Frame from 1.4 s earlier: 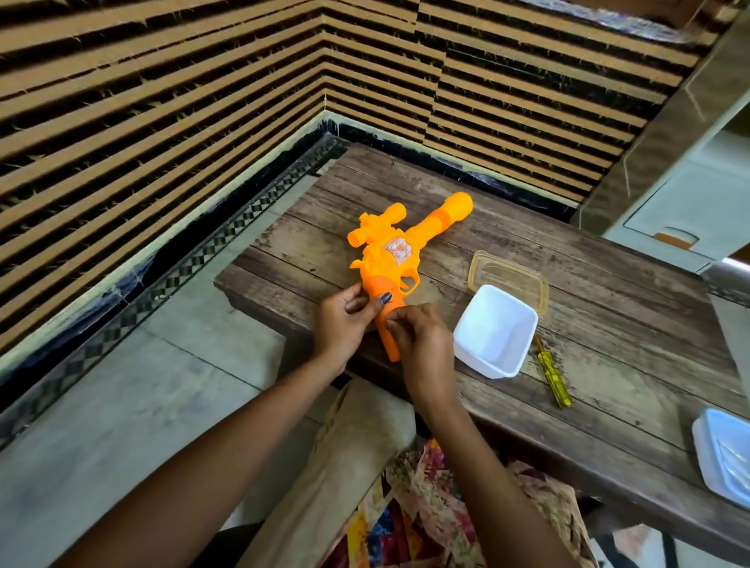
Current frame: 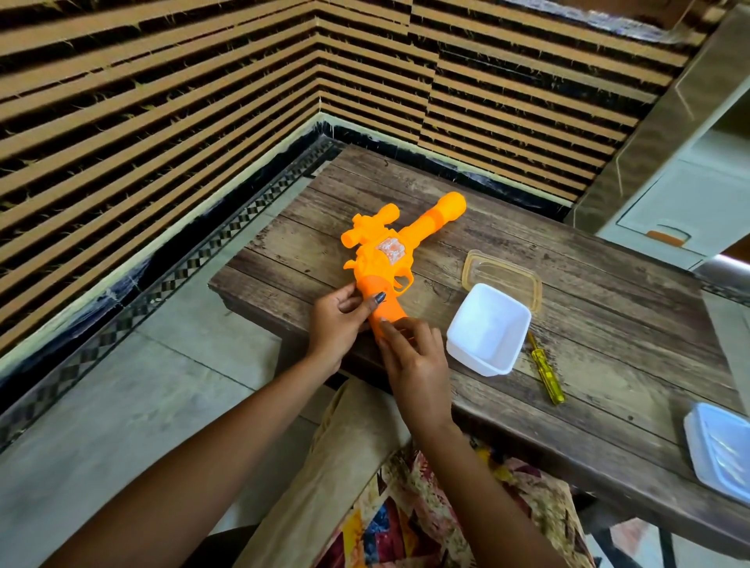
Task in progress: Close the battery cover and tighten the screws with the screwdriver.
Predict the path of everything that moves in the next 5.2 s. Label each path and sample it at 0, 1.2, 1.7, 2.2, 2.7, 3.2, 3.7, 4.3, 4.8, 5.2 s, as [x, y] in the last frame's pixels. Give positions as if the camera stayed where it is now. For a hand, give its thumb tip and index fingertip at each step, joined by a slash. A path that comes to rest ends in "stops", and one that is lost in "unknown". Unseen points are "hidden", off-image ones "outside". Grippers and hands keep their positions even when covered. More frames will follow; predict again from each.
yellow screwdriver: [543, 365] [581, 345] [434, 333] [428, 333] [426, 333] [423, 330] [419, 329] [423, 337] [422, 332] [423, 313]
right hand: [384, 335]/[385, 314] [580, 354]/[588, 341] [444, 344]/[435, 329] [439, 344]/[429, 330] [436, 347]/[427, 331] [436, 344]/[420, 324] [429, 336]/[406, 319] [435, 360]/[420, 333] [439, 360]/[412, 332] [439, 309]/[399, 300]

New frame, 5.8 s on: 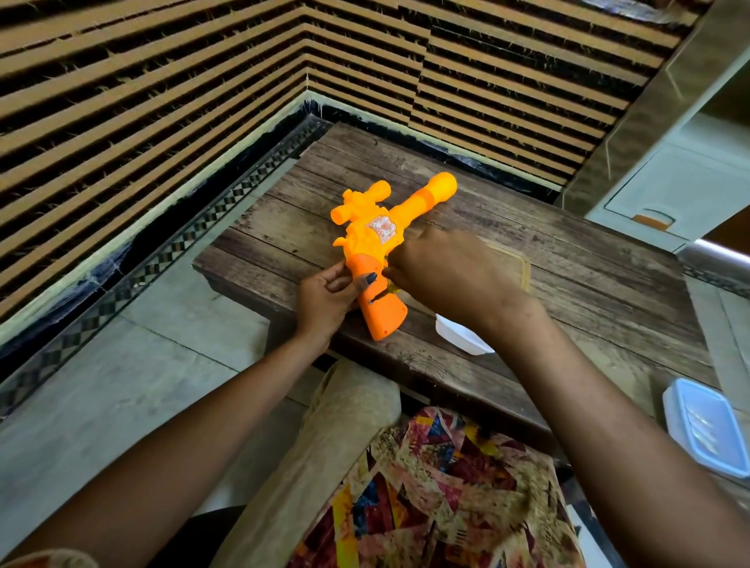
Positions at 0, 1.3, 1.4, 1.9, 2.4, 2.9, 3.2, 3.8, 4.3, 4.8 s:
orange toy gun: [377, 235] [379, 235] [380, 235] [375, 235] [386, 233] [391, 230] stops
yellow screwdriver: [397, 286] [414, 290] [415, 289] [398, 308] [408, 304] [423, 307] [419, 307] [424, 309] [415, 306] [413, 308]
right hand: [385, 262]/[399, 260] [408, 282]/[401, 269] [407, 283]/[401, 269] [389, 296]/[402, 289] [398, 296]/[413, 288] [401, 309]/[406, 291] [405, 287]/[417, 287] [417, 314]/[415, 293] [405, 300]/[419, 287] [405, 294]/[420, 293]

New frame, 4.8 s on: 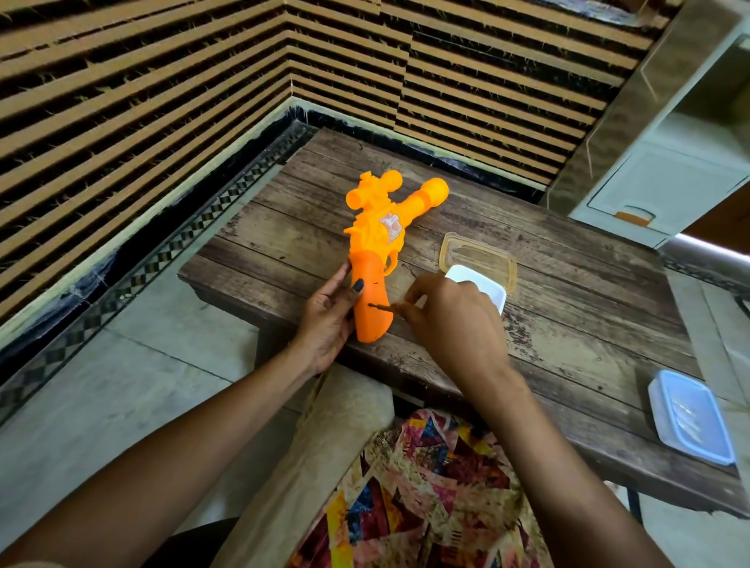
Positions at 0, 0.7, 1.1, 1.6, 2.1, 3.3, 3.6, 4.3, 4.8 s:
yellow screwdriver: [401, 310] [413, 315] [411, 318] [412, 318] [401, 313] [415, 312] [415, 311] [417, 318] [404, 317]
right hand: [392, 297]/[407, 295] [399, 319]/[405, 304] [383, 323]/[394, 304] [388, 325]/[399, 307] [387, 318]/[396, 297] [401, 311]/[405, 295] [403, 309]/[404, 295] [409, 321]/[410, 306] [387, 307]/[394, 296]

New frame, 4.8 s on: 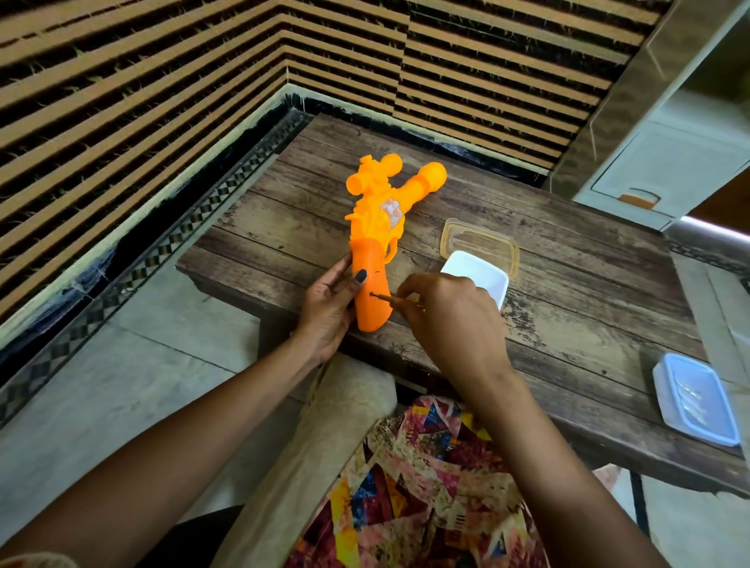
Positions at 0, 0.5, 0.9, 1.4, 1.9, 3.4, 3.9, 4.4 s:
yellow screwdriver: [404, 303] [404, 307] [408, 305] [412, 307] [410, 308] [420, 297] [410, 302] [409, 300]
left hand: [373, 280]/[358, 255] [378, 280]/[360, 254] [377, 280]/[359, 256] [378, 281]/[357, 256] [378, 281]/[357, 253] [353, 273]/[351, 263] [368, 271]/[348, 253] [372, 274]/[349, 251]
right hand: [387, 294]/[394, 283] [397, 295]/[410, 315] [396, 303]/[411, 307] [399, 317]/[411, 310] [400, 314]/[412, 313] [417, 291]/[413, 294] [397, 302]/[392, 288] [394, 294]/[393, 286]

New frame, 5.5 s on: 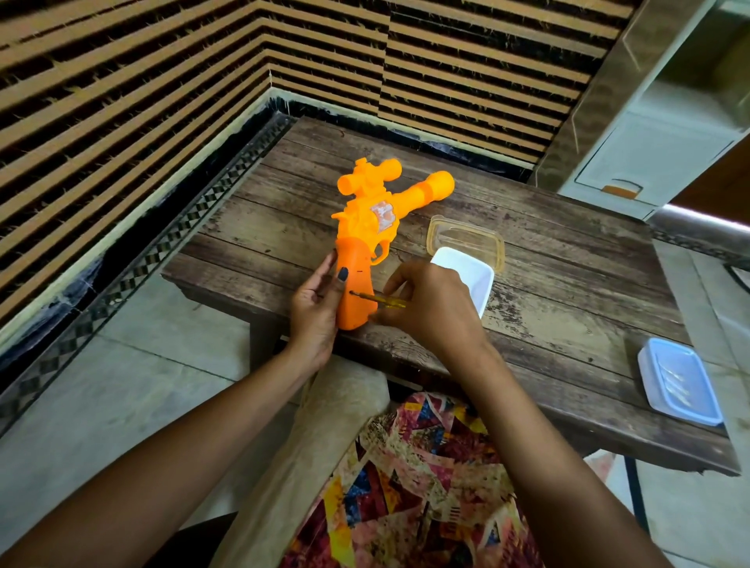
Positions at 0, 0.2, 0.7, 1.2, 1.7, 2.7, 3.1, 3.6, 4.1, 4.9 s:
orange toy gun: [373, 223] [374, 223] [375, 226] [372, 224] [356, 220] stops
left hand: [354, 272]/[335, 252] [360, 279]/[335, 253] [370, 286]/[365, 270] [371, 283]/[361, 261] [370, 283]/[352, 256] stops
right hand: [370, 313]/[385, 296] [385, 316]/[392, 301] [388, 315]/[394, 302] [383, 293]/[391, 293] [388, 294]/[400, 303] [384, 322]/[397, 303] [397, 288]/[394, 302] [389, 300]/[392, 300] [398, 304]/[394, 294] [393, 302]/[385, 284]

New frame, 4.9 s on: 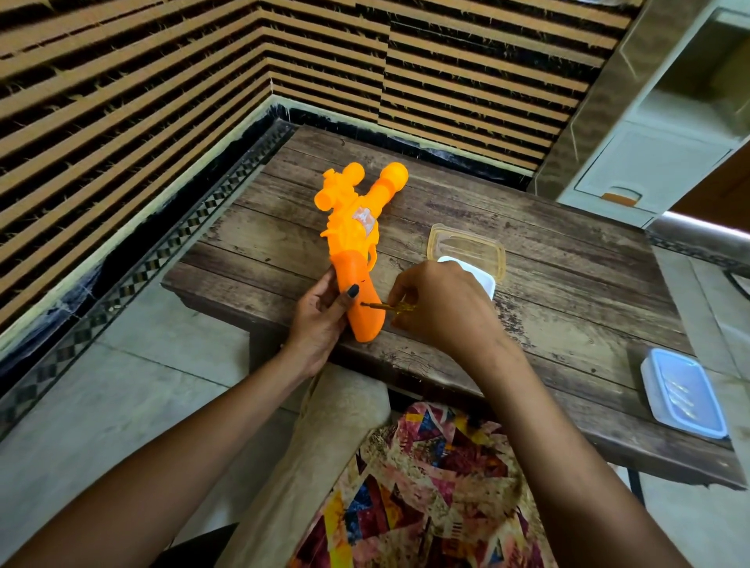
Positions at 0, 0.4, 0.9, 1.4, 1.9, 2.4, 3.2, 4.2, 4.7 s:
orange toy gun: [355, 228] [355, 228] [355, 227] [349, 227] [348, 227] [341, 231] [343, 233] [271, 220] [268, 215]
yellow screwdriver: [402, 308] [392, 306] [406, 321] [528, 297] [535, 328] [537, 332] [544, 341] stops
left hand: [368, 297]/[347, 263] [368, 293]/[350, 266] [364, 295]/[345, 259] [357, 289]/[350, 265] [355, 289]/[350, 265] [353, 288]/[349, 269] [351, 294]/[350, 275] [281, 279]/[266, 260] [282, 276]/[269, 251]
right hand: [394, 312]/[386, 294] [384, 305]/[390, 307] [396, 304]/[397, 320] [522, 304]/[521, 286] [530, 330]/[536, 318] [530, 334]/[541, 314] [363, 314]/[373, 294] [306, 286]/[310, 264] [307, 284]/[311, 250]

